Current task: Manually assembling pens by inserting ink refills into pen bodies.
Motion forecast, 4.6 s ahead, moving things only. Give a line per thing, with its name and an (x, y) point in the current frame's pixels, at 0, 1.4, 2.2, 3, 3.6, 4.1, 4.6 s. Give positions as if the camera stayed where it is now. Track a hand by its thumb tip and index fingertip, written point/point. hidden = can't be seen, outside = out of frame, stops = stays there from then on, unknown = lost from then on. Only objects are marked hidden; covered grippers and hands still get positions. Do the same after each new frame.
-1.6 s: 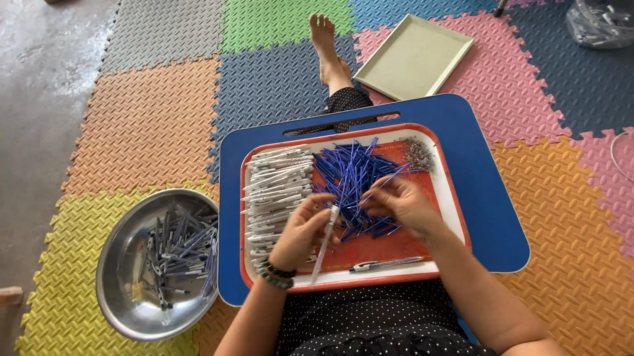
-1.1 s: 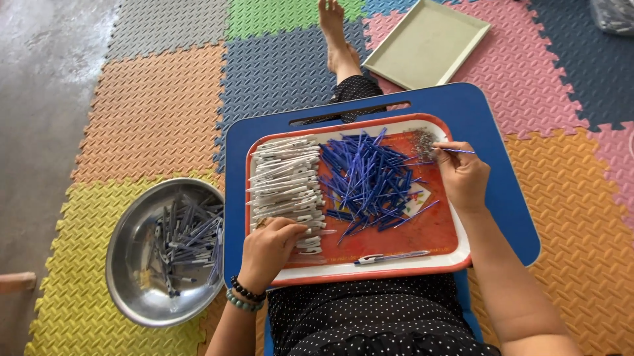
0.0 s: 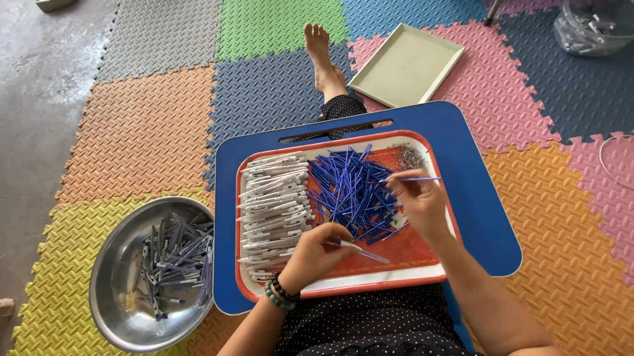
blue ink refill: (414, 179) (370, 215) hidden (358, 210) (356, 218) (455, 162) (516, 166)
white and clear pen body: (358, 250) (344, 226) (346, 248) (331, 252) (321, 260) (294, 239) hidden
left hand: (354, 253)/(352, 239) (332, 206)/(333, 193) (344, 223)/(346, 218) (332, 220)/(340, 214) (328, 225)/(337, 221) (296, 237)/(304, 229) (226, 194)/(226, 191)
right hand: (389, 180)/(391, 180) (343, 220)/(350, 218) (351, 207)/(351, 211) (364, 196)/(358, 196) (362, 205)/(352, 205) (440, 163)/(446, 156) (535, 159)/(518, 162)

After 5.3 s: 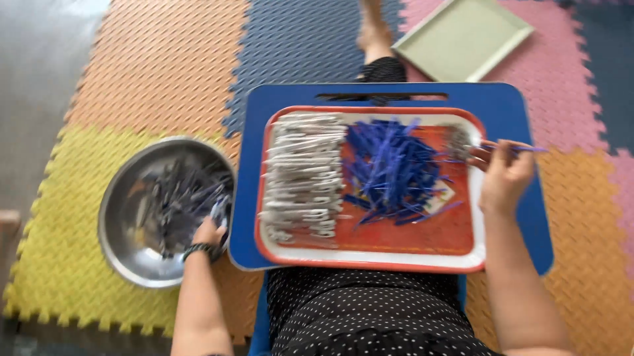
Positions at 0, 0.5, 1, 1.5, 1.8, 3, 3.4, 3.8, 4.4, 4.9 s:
blue ink refill: (515, 147) (475, 136) (459, 140) (454, 146) (480, 167) (411, 223) (410, 225) (401, 235) (404, 225) (407, 217)
bunch of pen bodies: (218, 213) (172, 233) (392, 242) (393, 267) (404, 280) (398, 291) stops
white and clear pen body: hidden hidden hidden hidden hidden (371, 233) (372, 234) (373, 234) (382, 254) (386, 264)
left hand: (226, 226)/(215, 221) (194, 251)/(182, 253) (374, 249)/(371, 231) (384, 260)/(378, 259) (399, 291)/(396, 291) (364, 231)/(362, 210) (369, 232)/(364, 210) (370, 233)/(364, 211) (381, 250)/(382, 225) (386, 262)/(391, 236)
right hand: (502, 142)/(504, 142) (473, 137)/(461, 143) (457, 141)/(447, 148) (454, 146)/(442, 153) (476, 169)/(467, 171) (377, 230)/(382, 225) (374, 231)/(381, 227) (372, 232)/(376, 230) (398, 208)/(391, 215) (422, 190)/(410, 193)

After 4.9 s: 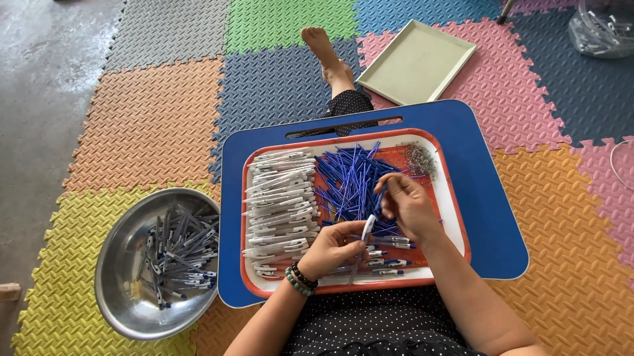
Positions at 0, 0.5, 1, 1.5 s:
blue ink refill: (379, 201) (364, 200) (367, 219) (371, 239)
white and clear pen body: (362, 247) (356, 247) (341, 240) (333, 223)
left hand: (362, 245)/(367, 221) (354, 236)/(359, 209) (342, 224)/(352, 217) (332, 217)/(345, 216)
right hand: (392, 175)/(382, 179) (375, 190)/(369, 189) (366, 202)/(355, 212) (359, 212)/(350, 209)

